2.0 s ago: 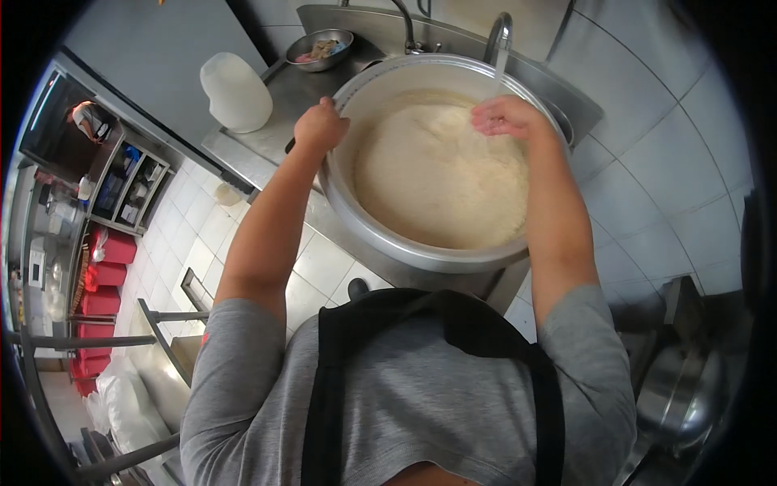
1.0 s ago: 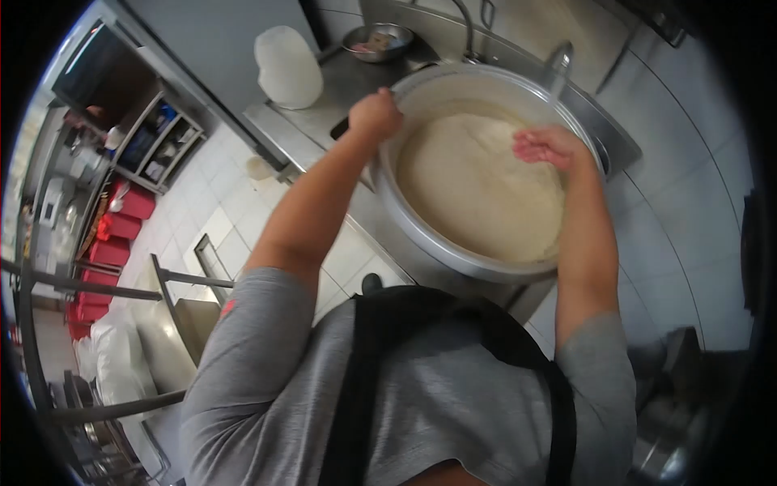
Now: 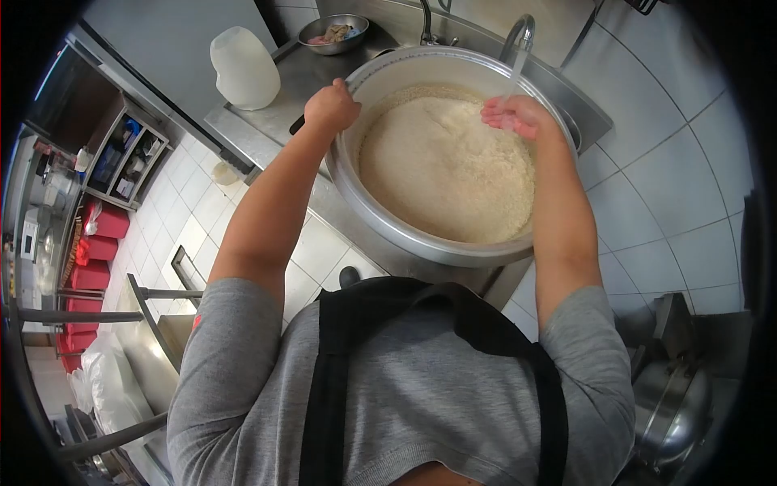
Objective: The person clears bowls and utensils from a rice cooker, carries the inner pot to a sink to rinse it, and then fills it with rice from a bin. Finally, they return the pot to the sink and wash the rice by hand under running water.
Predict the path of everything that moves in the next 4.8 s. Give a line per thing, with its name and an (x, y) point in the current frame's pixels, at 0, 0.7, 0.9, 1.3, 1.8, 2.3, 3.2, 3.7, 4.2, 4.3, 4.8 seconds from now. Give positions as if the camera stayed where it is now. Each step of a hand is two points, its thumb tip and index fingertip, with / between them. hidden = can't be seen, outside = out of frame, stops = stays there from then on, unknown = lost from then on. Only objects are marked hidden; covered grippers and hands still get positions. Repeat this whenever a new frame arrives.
large metal rice cooker inner pot: (450, 156) (439, 144) (435, 140) (426, 131) (425, 132) (426, 132) stops
right hand: (498, 99)/(488, 102) (447, 134)/(459, 123) (449, 145)/(456, 142) (440, 148)/(448, 147) (411, 154)/(424, 146) (368, 145)/(377, 139) (478, 128)/(484, 125) (509, 137)/(507, 162) (501, 130)/(497, 146) (495, 120)/(506, 131) (454, 212)/(442, 185)

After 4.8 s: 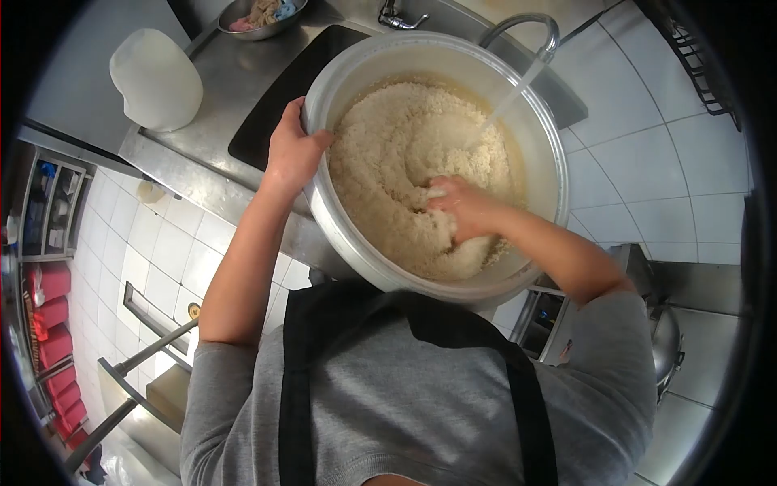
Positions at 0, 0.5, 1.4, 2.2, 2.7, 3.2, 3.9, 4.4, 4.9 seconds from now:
right hand: (451, 235)/(433, 204) (369, 103)/(373, 100) (424, 172)/(423, 163) (470, 111)/(467, 118) (430, 199)/(414, 165) (392, 180)/(400, 192) (456, 183)/(451, 201) (449, 79)/(448, 83) (451, 244)/(430, 223)

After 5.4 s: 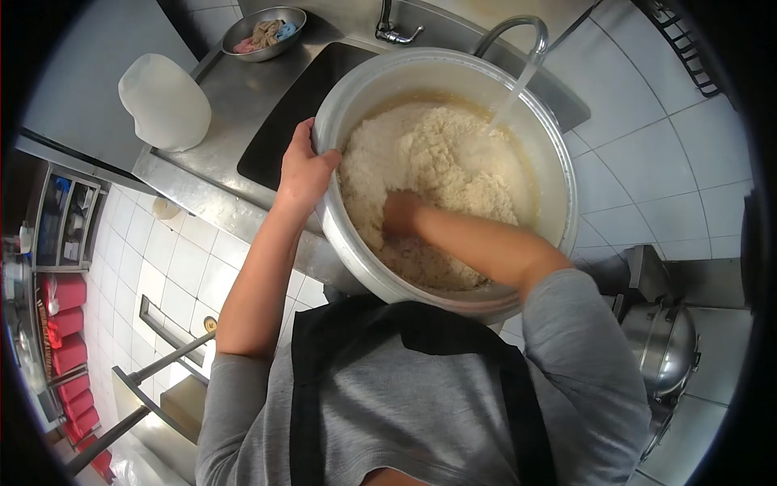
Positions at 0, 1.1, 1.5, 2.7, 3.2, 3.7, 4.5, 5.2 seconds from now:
right hand: (388, 226)/(387, 220) (483, 124)/(475, 131) (369, 153)/(374, 147) (483, 167)/(488, 170) (447, 172)/(432, 181) (379, 131)/(395, 125) (404, 232)/(402, 219) (450, 215)/(444, 227)

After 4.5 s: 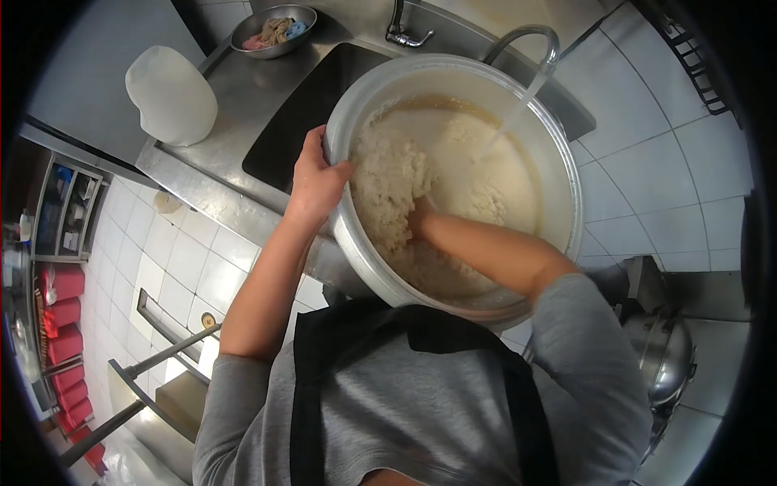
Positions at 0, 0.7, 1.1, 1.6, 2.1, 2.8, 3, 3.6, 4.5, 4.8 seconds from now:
right hand: (406, 236)/(405, 223) (453, 221)/(446, 232) (473, 140)/(473, 137) (403, 184)/(403, 159) (442, 281)/(434, 265) (488, 191)/(486, 203) (450, 223)/(440, 237) (444, 121)/(457, 116) (400, 219)/(408, 212) (462, 157)/(474, 156)

